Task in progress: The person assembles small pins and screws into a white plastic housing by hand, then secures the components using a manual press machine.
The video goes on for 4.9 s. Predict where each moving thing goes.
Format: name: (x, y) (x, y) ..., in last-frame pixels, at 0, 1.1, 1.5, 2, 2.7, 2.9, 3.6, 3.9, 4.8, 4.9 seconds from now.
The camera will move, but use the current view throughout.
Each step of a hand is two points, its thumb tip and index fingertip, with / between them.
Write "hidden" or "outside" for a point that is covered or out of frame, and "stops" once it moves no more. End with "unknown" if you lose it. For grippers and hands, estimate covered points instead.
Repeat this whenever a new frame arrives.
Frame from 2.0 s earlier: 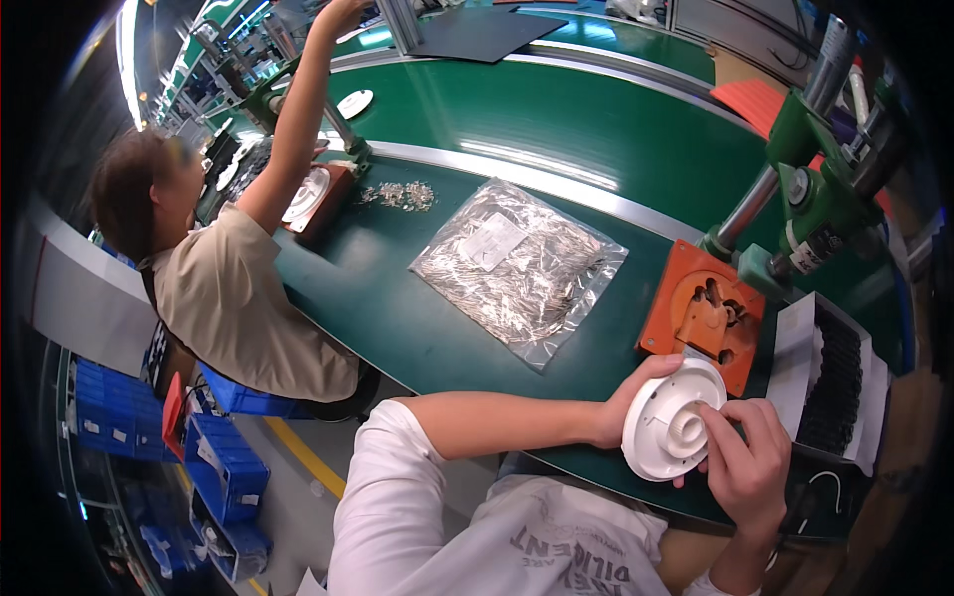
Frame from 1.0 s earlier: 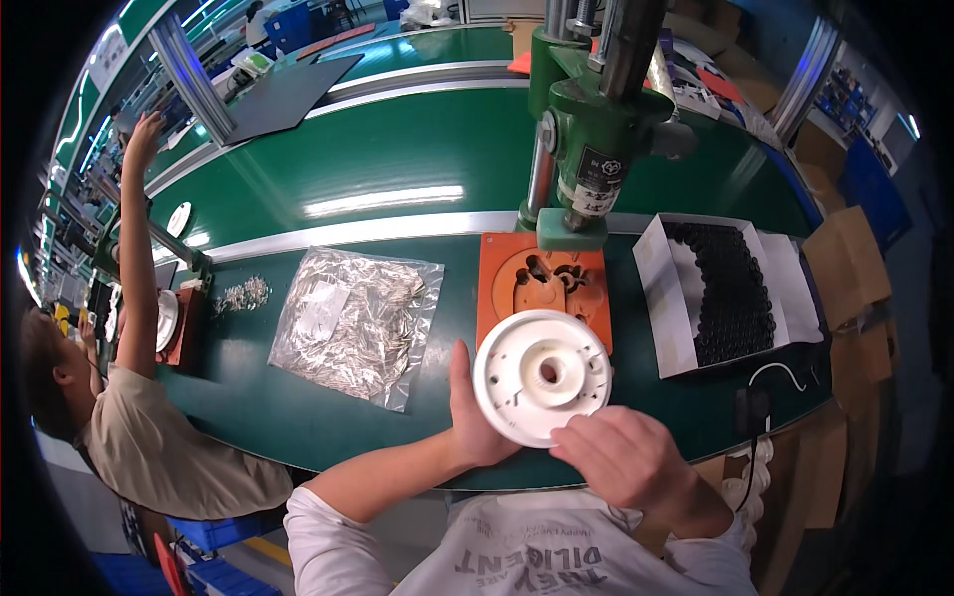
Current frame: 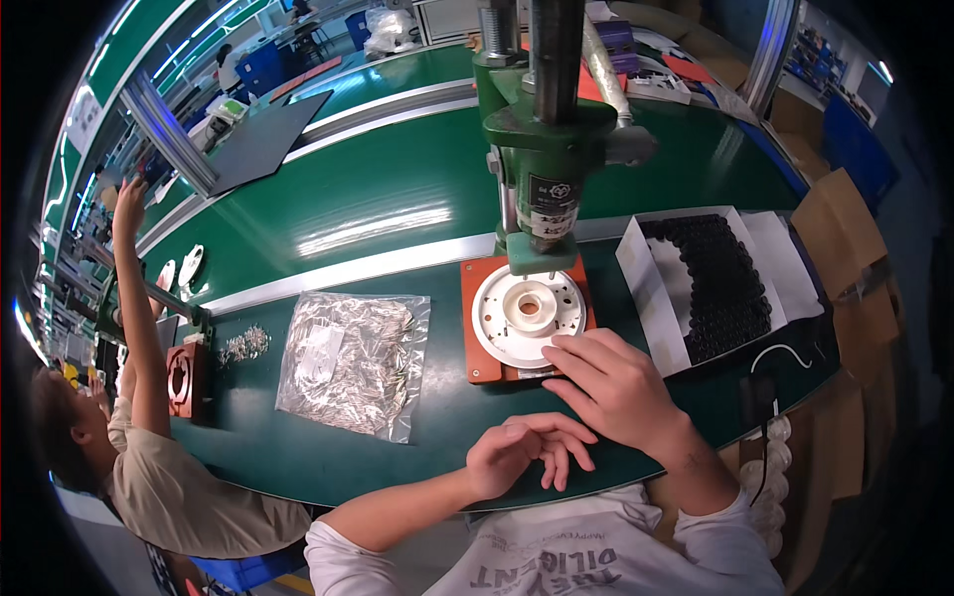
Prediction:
white round plastic housing: (528, 314) (529, 309) (526, 315) (532, 314) (536, 310) (536, 305) (541, 317) (506, 312) (468, 309) (475, 313)
press lever with red knob: (604, 72) (604, 72) (600, 76) (770, 197) (642, 262) (639, 252) (643, 81) (583, 50) stops
left hand: (517, 426)/(589, 440) (532, 362)/(485, 284) (516, 359)/(472, 285) (516, 359)/(472, 286) (528, 346)/(477, 280) (526, 348)/(477, 281) (521, 363)/(479, 293) (489, 356)/(447, 288) (435, 348)/(417, 292) (445, 350)/(423, 295)
right hand: (555, 383)/(553, 354) (629, 425)/(624, 414) (593, 23)/(585, 27) (771, 211)/(767, 149) (640, 339)/(653, 326) (634, 345)/(646, 315) (614, 44)/(608, 62) (769, 197)/(765, 170) (713, 436)/(716, 431) (722, 436)/(721, 435)

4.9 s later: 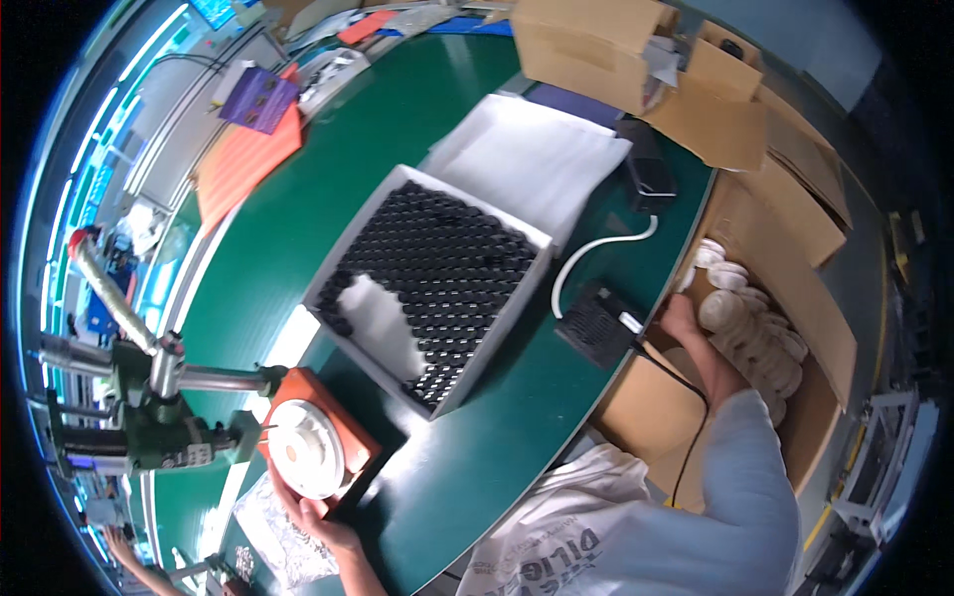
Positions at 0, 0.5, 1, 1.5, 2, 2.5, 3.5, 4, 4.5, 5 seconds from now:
white round plastic housing: (306, 448) (309, 446) (312, 446) (305, 455) (304, 451) (304, 456) (289, 480) (257, 504) (247, 553) (249, 549)
small black cylindrical component: hidden hidden hidden (325, 437) (307, 420) (309, 423) hidden hidden hidden hidden
left hand: (298, 503)/(271, 463) (302, 497)/(276, 455) (309, 498)/(280, 454) (324, 492)/(287, 448) (345, 483)/(282, 452) (364, 470)/(274, 454) (313, 497)/(265, 442) (300, 561)/(248, 545) (259, 539)/(236, 559) (277, 503)/(250, 495)
right hand: (657, 305)/(657, 303) (509, 320)/(505, 313) (428, 375)/(427, 364) (354, 416)/(342, 407) (329, 411)/(323, 400) (343, 416)/(320, 398) (673, 266)/(676, 258) (697, 359)/(686, 343) (603, 350)/(586, 333) (686, 293)/(671, 273)

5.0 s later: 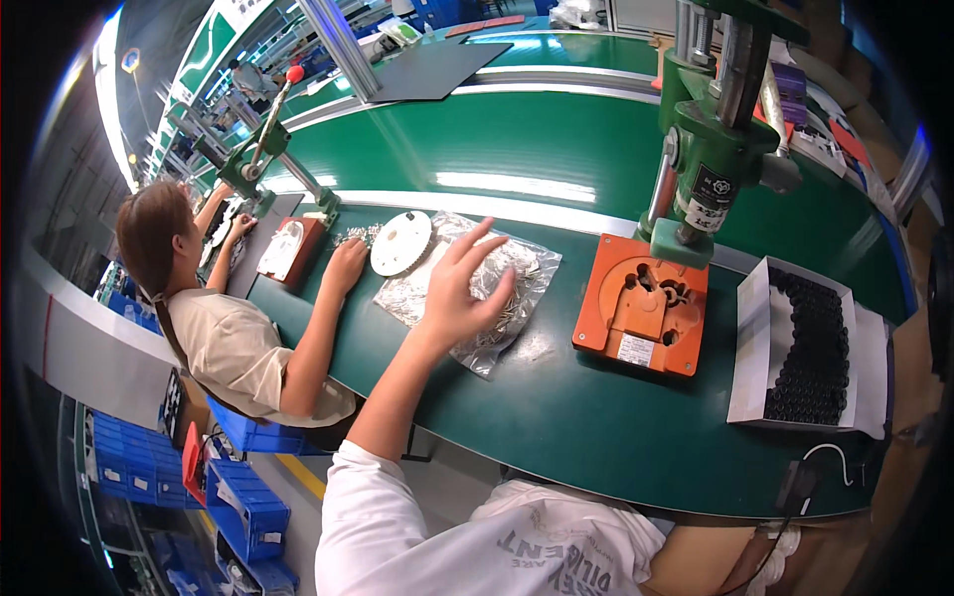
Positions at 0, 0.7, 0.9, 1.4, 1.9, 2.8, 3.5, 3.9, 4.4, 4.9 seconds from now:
white round plastic housing: hidden (765, 530) (593, 397) (571, 450) (579, 447) (565, 360) (576, 355) (564, 349) stops
thin metal pin: hidden hidden hidden hidden hidden (618, 351) (593, 384) (581, 385) (593, 387) (590, 376)
left hand: (514, 271)/(509, 237) (569, 481)/(651, 369) (530, 425)/(637, 317) (552, 416)/(633, 464) (570, 410)/(644, 458) (510, 298)/(627, 347) (523, 300)/(625, 322) (507, 298)/(615, 315) (506, 316)/(622, 322) (516, 316)/(613, 325)
right hand: (771, 536)/(782, 517) (768, 562)/(798, 538) (618, 439)/(636, 406) (553, 284)/(552, 274) (539, 287)/(538, 287) (633, 360)/(633, 347) (611, 398)/(612, 378) (597, 401)/(601, 381) (607, 398)/(607, 385) (601, 383)/(608, 380)

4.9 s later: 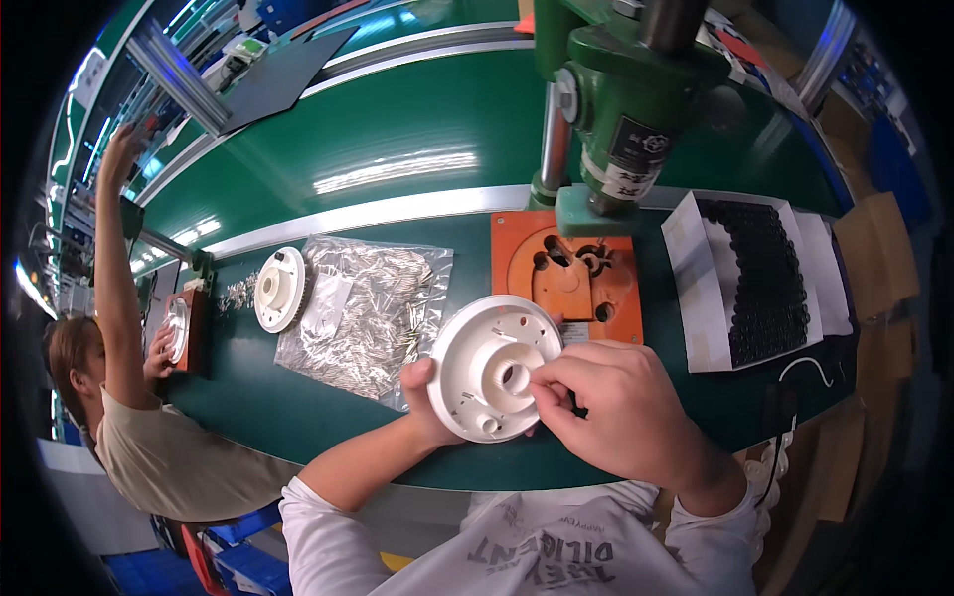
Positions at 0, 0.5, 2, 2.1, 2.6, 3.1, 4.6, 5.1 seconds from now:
white round plastic housing: (495, 370) (501, 373) (502, 371) (502, 371) (500, 377) (505, 386) (526, 445) (518, 405)
left hand: (421, 356)/(535, 313) (427, 368)/(538, 313) (431, 368)/(534, 312) (432, 369)/(534, 312) (414, 346)/(552, 324) (415, 329)/(579, 358) (475, 396)/(615, 407) (441, 358)/(579, 361)
right hand: (544, 391)/(550, 387) (553, 401)/(558, 391) (550, 390)/(557, 384) (550, 388)/(558, 382) (595, 389)/(587, 371) (747, 252)/(745, 240) (424, 295)/(425, 298) (540, 390)/(525, 369)

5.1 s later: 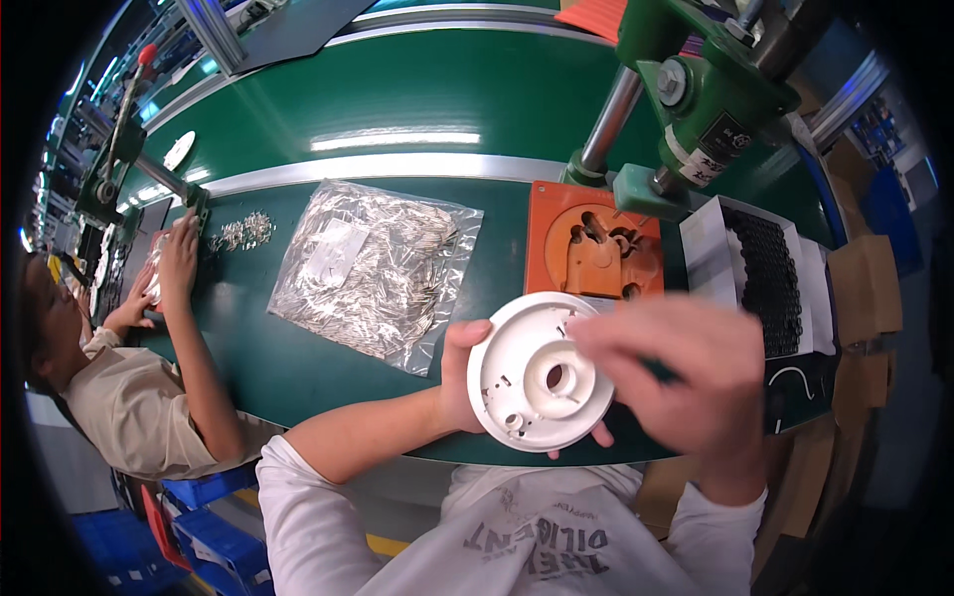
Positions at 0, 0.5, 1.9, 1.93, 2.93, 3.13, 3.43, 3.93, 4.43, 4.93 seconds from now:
white round plastic housing: (543, 372) (538, 358) (535, 363) (535, 362) (532, 312) (555, 291) (593, 258) (573, 256) (571, 255) (580, 260)
thin metal pin: (569, 317) (547, 408) (558, 408) (558, 407) hidden hidden hidden hidden hidden hidden
left hand: (473, 315)/(600, 336) (465, 299)/(603, 315) (464, 333)/(596, 319) (465, 333)/(596, 318) (552, 399)/(476, 238) (561, 360)/(491, 227) (567, 334)/(502, 209) (573, 315)/(557, 216) (548, 330)/(531, 226) (553, 338)/(525, 231)
right hand: (583, 353)/(577, 328) (557, 423)/(561, 409) (574, 417)/(581, 392) (574, 414)/(577, 389) (570, 413)/(605, 370) (577, 390)/(615, 334) (608, 371)/(652, 312) (625, 388)/(642, 364) (737, 354)/(751, 343) (715, 245)/(711, 228)

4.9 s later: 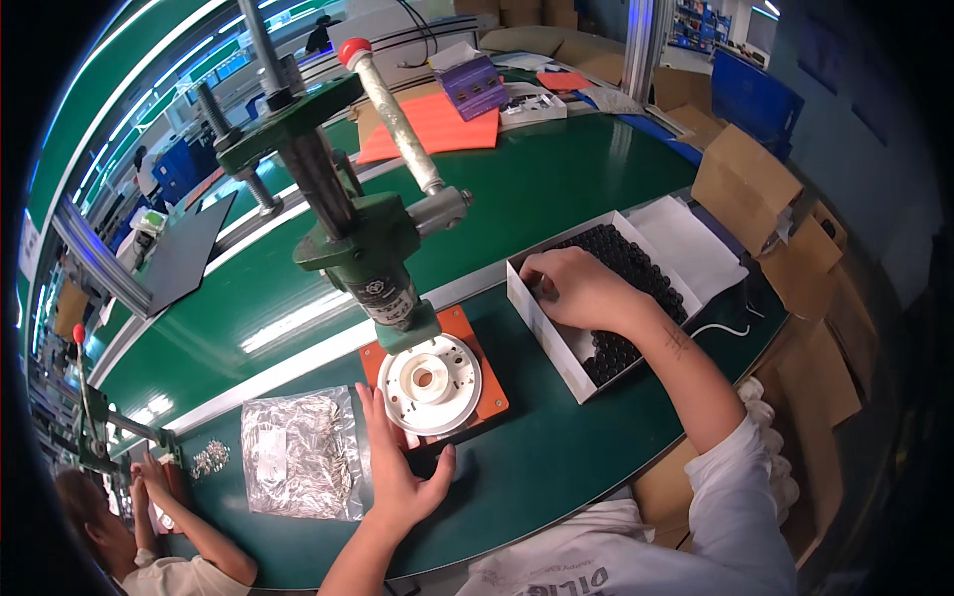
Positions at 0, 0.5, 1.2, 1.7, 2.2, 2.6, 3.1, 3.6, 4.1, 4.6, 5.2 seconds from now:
press lever with red knob: (394, 119) (394, 119) (394, 119) (394, 119) (394, 119) (394, 119) (394, 119) (394, 119) (422, 96) (565, 300) (516, 297)
small black cylindrical component: hidden (549, 289) (560, 290) (566, 287) (512, 341) (458, 356) stops
right hand: (544, 295)/(532, 283) (545, 297)/(529, 279) (574, 300)/(560, 278) (578, 296)/(562, 268) (528, 349)/(517, 326) (473, 356)/(466, 344) (460, 367)/(456, 349) (488, 155)/(488, 134) (426, 47)/(410, 59) (559, 301)/(542, 274) (526, 404)/(559, 381)

